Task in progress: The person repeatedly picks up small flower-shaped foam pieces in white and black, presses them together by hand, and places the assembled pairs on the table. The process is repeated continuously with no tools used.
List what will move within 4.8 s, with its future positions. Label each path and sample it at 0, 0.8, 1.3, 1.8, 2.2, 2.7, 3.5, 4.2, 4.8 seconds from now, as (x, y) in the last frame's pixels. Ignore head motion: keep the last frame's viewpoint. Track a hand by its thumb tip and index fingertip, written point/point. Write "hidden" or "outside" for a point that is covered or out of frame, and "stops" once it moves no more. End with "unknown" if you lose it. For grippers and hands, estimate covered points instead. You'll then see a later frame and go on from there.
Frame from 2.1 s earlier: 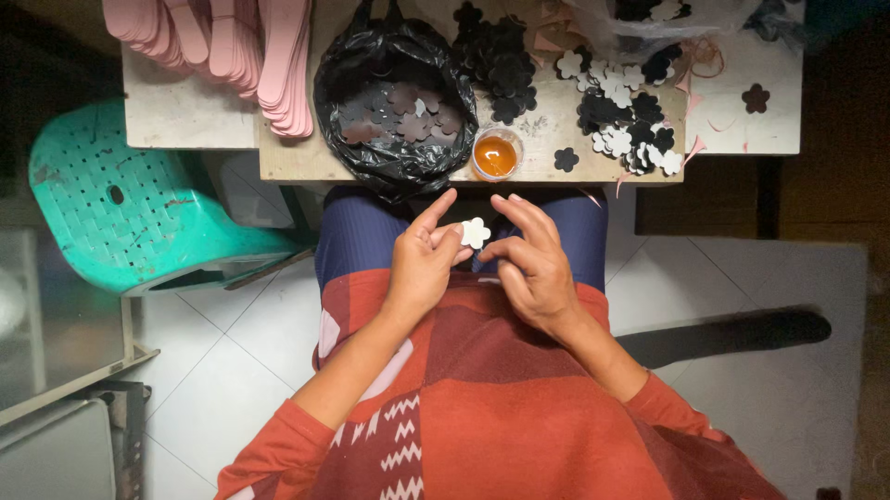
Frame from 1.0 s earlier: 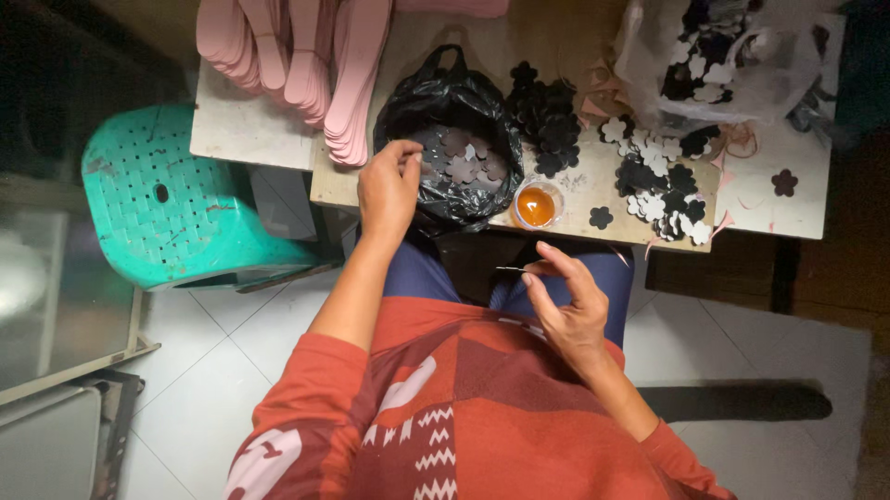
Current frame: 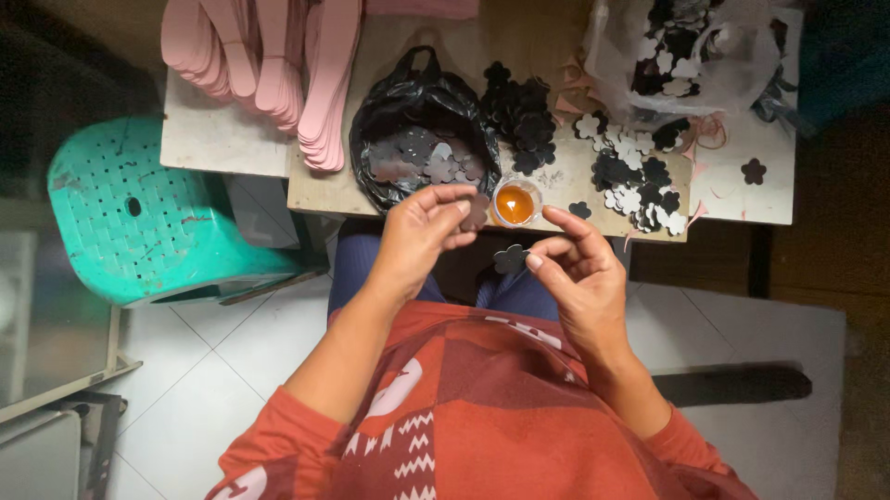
black and white foam flower: (510, 258) (509, 281) (514, 275) (500, 280) (499, 283) (486, 279) stops
dark brown foam flower: (474, 211) (492, 270) (494, 272) (494, 277) (496, 280) (485, 279) (490, 278) stops
left hand: (463, 205)/(473, 193) (485, 268)/(492, 254) (463, 253)/(491, 246) (474, 264)/(493, 251) (481, 273)/(493, 252) (487, 284)/(482, 252) (484, 277)/(482, 252) (461, 256)/(478, 248) (490, 280)/(485, 254)
right hand: (533, 262)/(548, 215) (532, 282)/(541, 238) (537, 276)/(548, 236) (522, 279)/(534, 240) (518, 280)/(531, 240) (519, 275)/(531, 237) (505, 281)/(520, 237) stops

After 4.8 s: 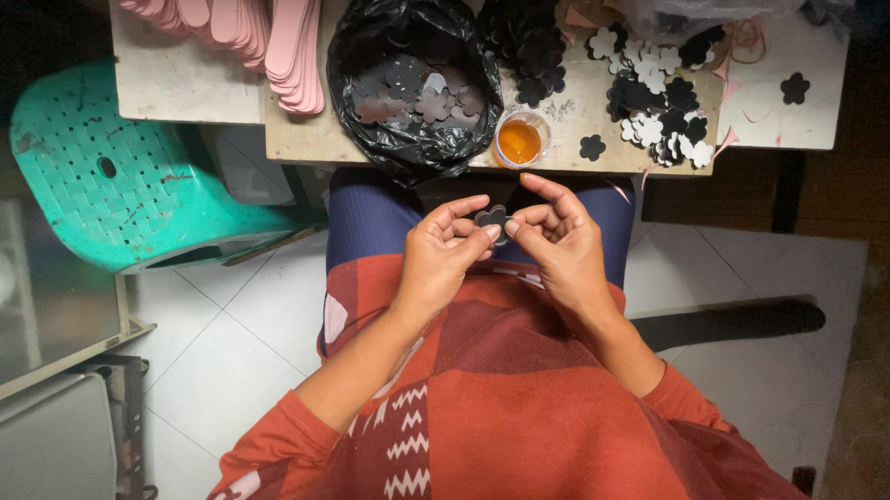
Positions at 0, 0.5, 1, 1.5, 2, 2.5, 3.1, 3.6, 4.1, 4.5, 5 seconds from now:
black and white foam flower: (494, 224) (492, 226) (492, 232) (562, 67) (572, 74) stops
dark brown foam flower: (494, 222) (493, 225) (496, 230) (572, 61) hidden hidden hidden hidden hidden hidden hidden
black and white foam flower: hidden hidden hidden hidden hidden hidden (515, 225) (498, 230) (488, 234) (483, 227) (478, 213)
left hand: (493, 229)/(487, 199) (493, 234)/(488, 199) (503, 240)/(494, 192) (479, 221)/(475, 189) (494, 213)/(499, 200) (493, 216)/(497, 201) (510, 223)/(507, 209) (491, 217)/(502, 219) (485, 232)/(489, 214) (476, 226)/(483, 205) (468, 216)/(469, 188)
right hand: (513, 225)/(526, 178) (510, 227)/(523, 179) (512, 232)/(525, 177) (586, 56)/(634, 6) (681, 122)/(736, 70) (690, 116)/(746, 66) (527, 231)/(541, 170) (511, 238)/(534, 170) (500, 181)/(523, 143) (504, 175)/(528, 143) (509, 193)/(537, 179)

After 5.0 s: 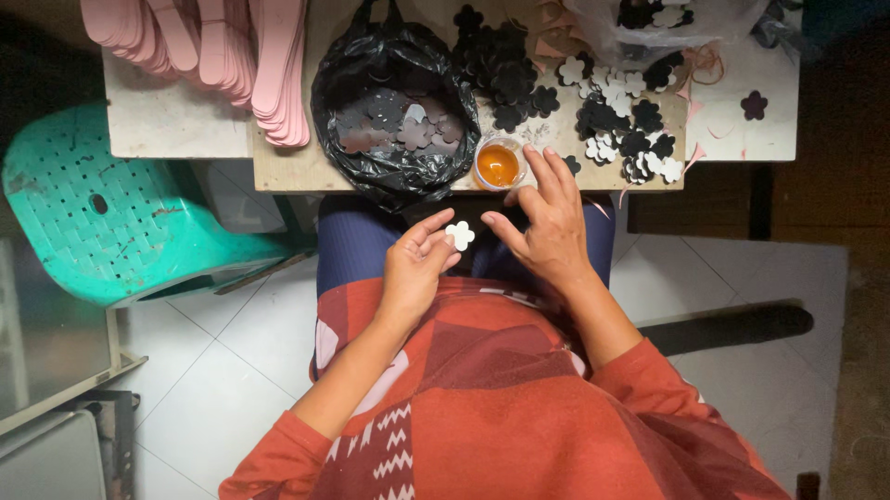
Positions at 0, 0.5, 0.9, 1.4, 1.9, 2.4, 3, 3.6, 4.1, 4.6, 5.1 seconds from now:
black and white foam flower: (460, 235) (470, 231) (470, 235) (475, 239) (480, 239) (487, 241) (490, 238) (485, 234) (478, 234) stops
dark brown foam flower: hidden hidden hidden hidden hidden hidden hidden hidden hidden (349, 113) (413, 169)
left hand: (450, 238)/(451, 211) (456, 237)/(457, 205) (455, 239)/(457, 206) (457, 241)/(452, 203) (446, 207)/(453, 197) (435, 88)/(410, 41) (414, 83)/(400, 47) (358, 117)/(358, 107) (377, 138)/(363, 128) (346, 116)/(335, 104) (408, 155)/(412, 152)
right hand: (487, 215)/(513, 202) (490, 250)/(476, 235) (493, 252)/(482, 240) (508, 247)/(511, 209) (501, 243)/(511, 206) (507, 247)/(522, 204) (510, 244)/(528, 201) (505, 241)/(523, 200) (499, 240)/(515, 198) stops

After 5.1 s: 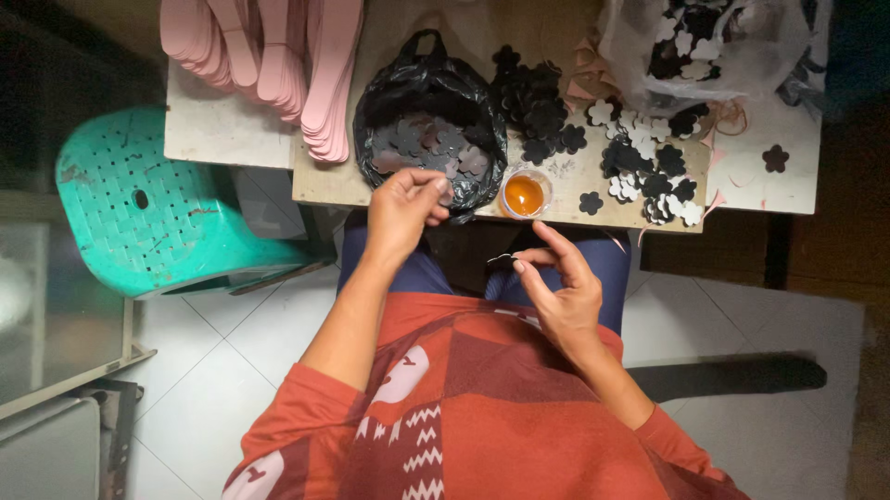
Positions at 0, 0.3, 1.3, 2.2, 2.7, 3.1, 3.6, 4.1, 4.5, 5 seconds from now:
black and white foam flower: (501, 257) (504, 268) (493, 292) (493, 288) (491, 286) (494, 283) stops
dark brown foam flower: (446, 193) (475, 259) (483, 288) (492, 288) (490, 285) (494, 282) stops
left hand: (444, 179)/(447, 177) (477, 249)/(480, 243) (473, 257)/(499, 278) (496, 291)/(508, 285) (492, 293)/(484, 247) (491, 289)/(479, 241) (489, 281)/(476, 240) (486, 280)/(475, 240) (485, 274)/(477, 240) (492, 287)/(479, 245)
right hand: (519, 265)/(540, 224) (522, 269)/(538, 226) (512, 288)/(521, 232) (508, 289)/(517, 234) (506, 289)/(518, 238) stops

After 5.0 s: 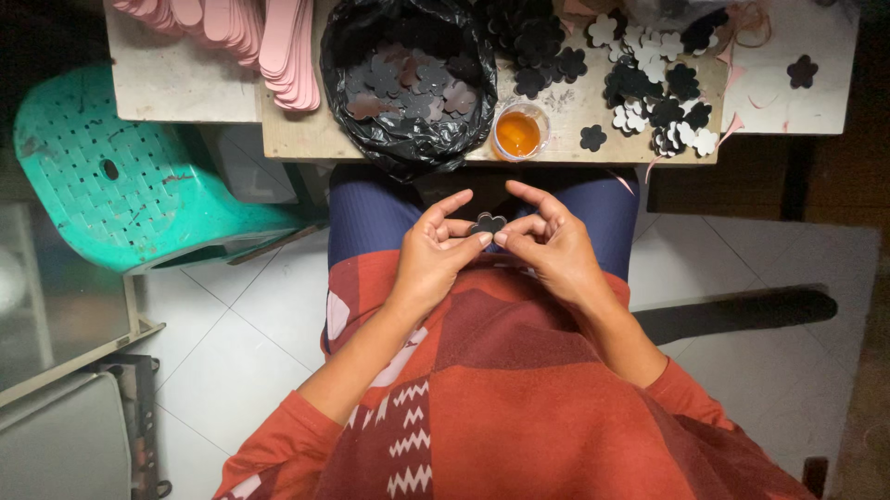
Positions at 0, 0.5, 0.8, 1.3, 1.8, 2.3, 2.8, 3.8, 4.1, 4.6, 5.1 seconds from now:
black and white foam flower: (488, 228) (492, 236) (492, 236) (494, 238) (489, 237) (528, 131) hidden hidden hidden hidden hidden
dark brown foam flower: (488, 226) (492, 235) (492, 235) (494, 236) (489, 237) (528, 131) hidden hidden hidden hidden hidden
black and white foam flower: hidden hidden hidden hidden hidden hidden hidden hidden (678, 85) (524, 212) (494, 204)
left hand: (485, 237)/(469, 192) (488, 241)/(473, 199) (488, 240)/(474, 201) (488, 242)/(475, 197) (488, 246)/(479, 197) (473, 215)/(468, 181) (472, 215)/(471, 187) (489, 230)/(487, 203) (485, 229)/(483, 203) (514, 213)/(515, 191) (480, 206)/(486, 180)
right hand: (502, 237)/(512, 185) (505, 234)/(516, 182) (505, 234)/(516, 181) (508, 233)/(516, 183) (502, 235)/(513, 179) (547, 121)/(574, 62) (624, 125)/(663, 76) (674, 92)/(731, 19) (686, 79)/(766, 17) (544, 205)/(559, 148) (519, 221)/(507, 200)

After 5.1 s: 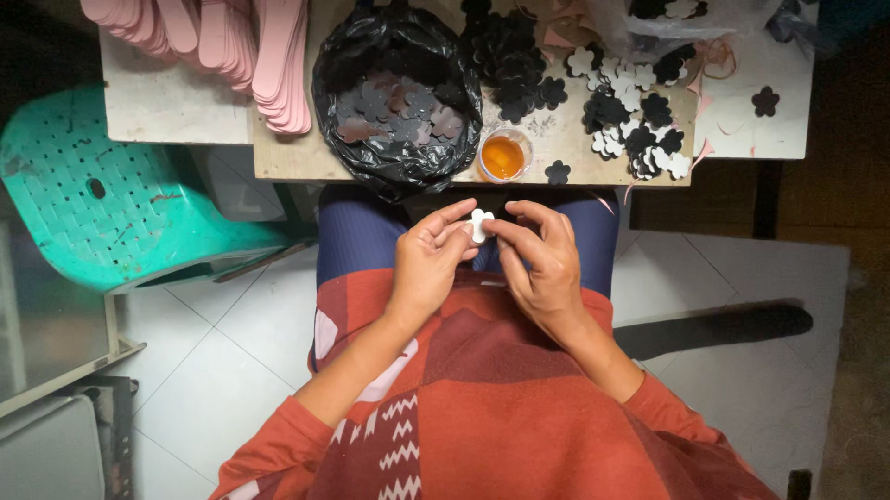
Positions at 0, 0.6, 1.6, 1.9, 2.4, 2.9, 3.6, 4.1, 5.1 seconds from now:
black and white foam flower: (480, 225) (481, 230) (484, 228) (464, 220) (470, 212) (479, 224) (483, 246) (475, 243) (473, 242)
dark brown foam flower: hidden hidden hidden hidden (368, 97) (448, 206) (468, 236) stops
left hand: (466, 227)/(472, 202) (467, 227)/(471, 203) (451, 193)/(458, 189) (371, 100)/(357, 73) (355, 84)/(354, 63) (440, 196)/(440, 174) (439, 217)/(467, 204) (443, 220)/(468, 205) (459, 229)/(467, 205)
right hand: (504, 242)/(492, 222) (509, 236)/(499, 212) (502, 232)/(535, 180) (483, 220)/(511, 163) (486, 214)/(514, 160) (499, 225)/(529, 161) (501, 243)/(521, 182) (494, 241)/(513, 186) (491, 238)/(512, 184)

